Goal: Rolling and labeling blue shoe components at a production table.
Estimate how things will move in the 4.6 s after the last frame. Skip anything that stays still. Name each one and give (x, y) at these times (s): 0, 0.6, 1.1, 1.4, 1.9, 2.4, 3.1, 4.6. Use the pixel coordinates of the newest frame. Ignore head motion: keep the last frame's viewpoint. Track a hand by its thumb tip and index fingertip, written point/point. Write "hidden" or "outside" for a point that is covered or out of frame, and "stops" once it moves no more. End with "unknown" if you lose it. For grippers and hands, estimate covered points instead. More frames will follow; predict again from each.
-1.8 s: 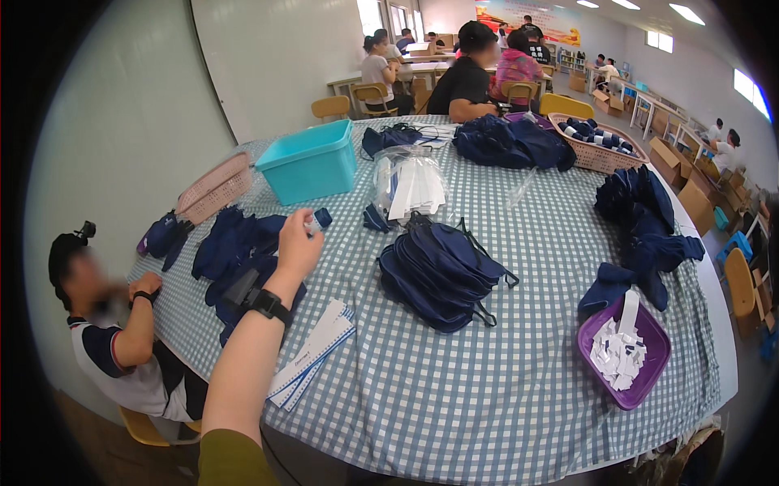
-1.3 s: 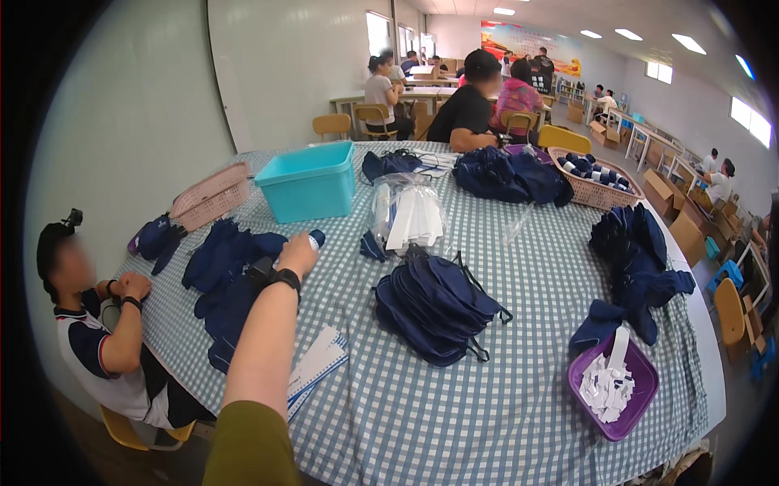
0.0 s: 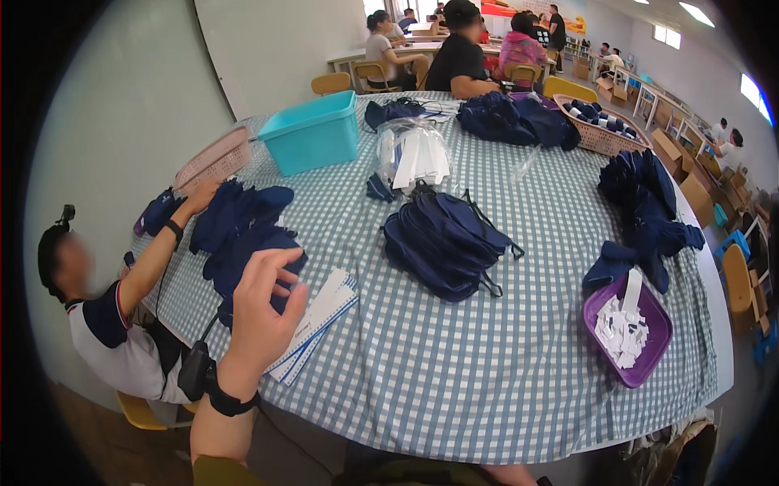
navy knit sock-shaped piece: (247, 253) (247, 253) (247, 253) (247, 253) (247, 253) (263, 266) (266, 273) (268, 275)
left hand: (300, 290)/(295, 251) (243, 333)/(245, 333) (241, 364)/(243, 350) (233, 277)/(229, 273) (270, 283)/(255, 279) (258, 273)/(251, 273) (256, 285)/(253, 282) (262, 277)/(255, 278)
right hand: (472, 461)/(471, 455) outside (530, 449)/(520, 450) (502, 450)/(497, 449) (536, 433)/(526, 435) (501, 428)/(494, 433) (477, 429)/(472, 425) (464, 427)/(461, 415)

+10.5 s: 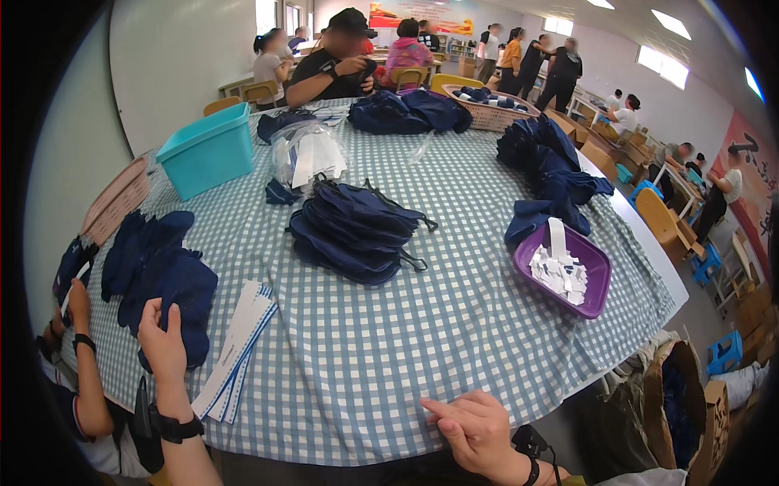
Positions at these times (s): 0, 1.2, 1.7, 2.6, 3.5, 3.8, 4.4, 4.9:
left hand: (170, 304)/(164, 303) (167, 301)/(165, 307) (162, 309)/(159, 308) (155, 315)/(153, 305) (161, 303)/(159, 307) (157, 318)/(156, 311) (166, 311)/(165, 314) (159, 299)/(157, 306)

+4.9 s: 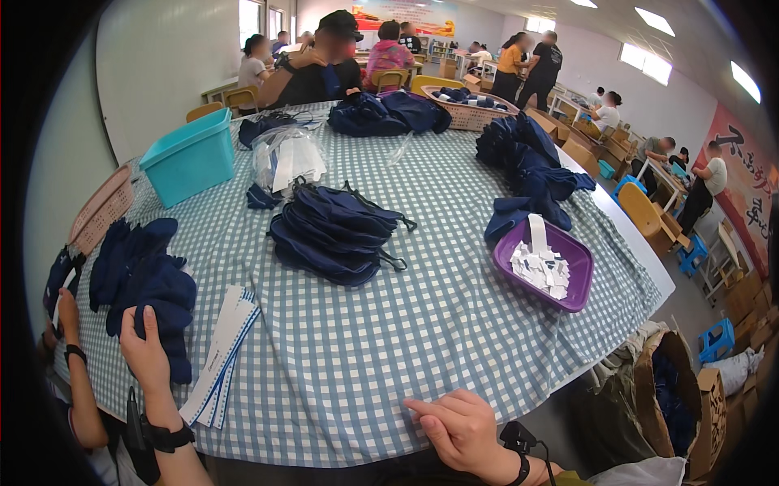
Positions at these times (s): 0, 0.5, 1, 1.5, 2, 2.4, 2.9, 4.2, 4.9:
navy knit sock-shaped piece: (163, 306) (164, 305) (162, 305) (163, 307) (163, 306) (163, 305) (164, 309) (207, 422) (375, 482)
left hand: (145, 307)/(144, 314) (141, 307)/(134, 309) (145, 306)/(142, 310) (143, 308)/(143, 309) (136, 314)/(140, 309) (134, 311)/(139, 307) (144, 310)/(149, 316) (148, 384)/(157, 376) outside/(342, 467)
right hand: (421, 414)/(408, 401) (422, 412)/(410, 401) (420, 414)/(406, 401) (420, 416)/(407, 400) (420, 416)/(407, 400) (421, 414)/(409, 400) (420, 416)/(407, 403) (427, 401)/(411, 398) outside/(421, 469)

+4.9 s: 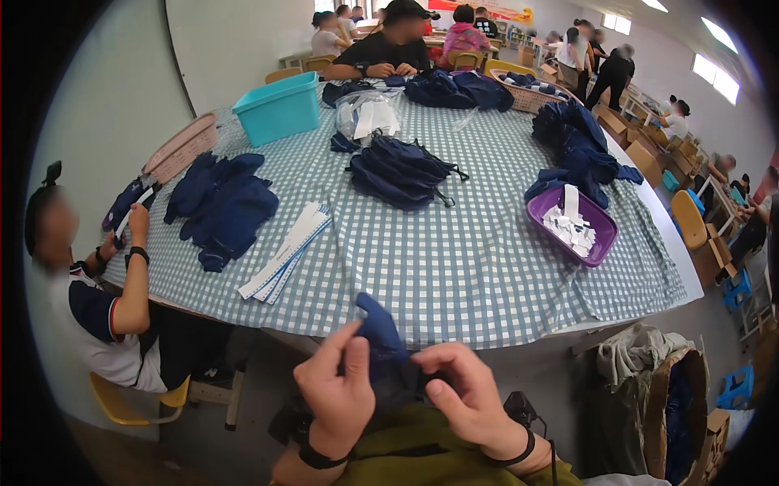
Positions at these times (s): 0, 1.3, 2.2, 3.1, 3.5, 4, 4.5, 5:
navy knit sock-shaped piece: (385, 350) (416, 344) (441, 299) (435, 271) (433, 267) (431, 268) (431, 275) (432, 275)
left hand: (366, 338)/(363, 325) (408, 294)/(409, 293) (395, 202)/(406, 233) (421, 282)/(426, 271) (425, 333)/(428, 314) (415, 323)/(425, 306) (411, 342)/(426, 330) (406, 348)/(407, 325)
right hand: (426, 382)/(425, 352) (419, 382)/(414, 361) (472, 387)/(471, 366) (476, 333)/(475, 311) (444, 342)/(448, 312) (440, 323)/(444, 303) (455, 339)/(446, 328) (447, 346)/(444, 323)

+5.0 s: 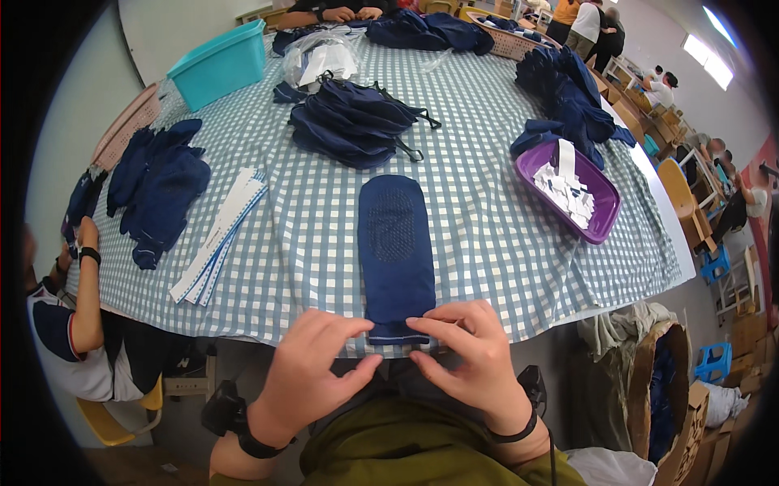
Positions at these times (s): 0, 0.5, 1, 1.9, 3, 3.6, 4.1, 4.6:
navy knit sock-shaped piece: (168, 198) (168, 198) (168, 198) (157, 203) (167, 337) (393, 412) (367, 253) (385, 258)
left hand: (368, 356)/(367, 330) (367, 362)/(372, 351) (63, 278)/(77, 274) (120, 202)/(124, 208) (146, 364)/(130, 304) (300, 353)/(369, 375) (333, 171)/(349, 127) (373, 199)/(375, 193)
right hand: (420, 349)/(415, 325) (419, 343)/(415, 335) (380, 302)/(382, 302) (401, 305)/(395, 303) (379, 423)/(339, 387) (411, 409)/(361, 401) (382, 396)/(378, 370) (398, 349)/(407, 306)

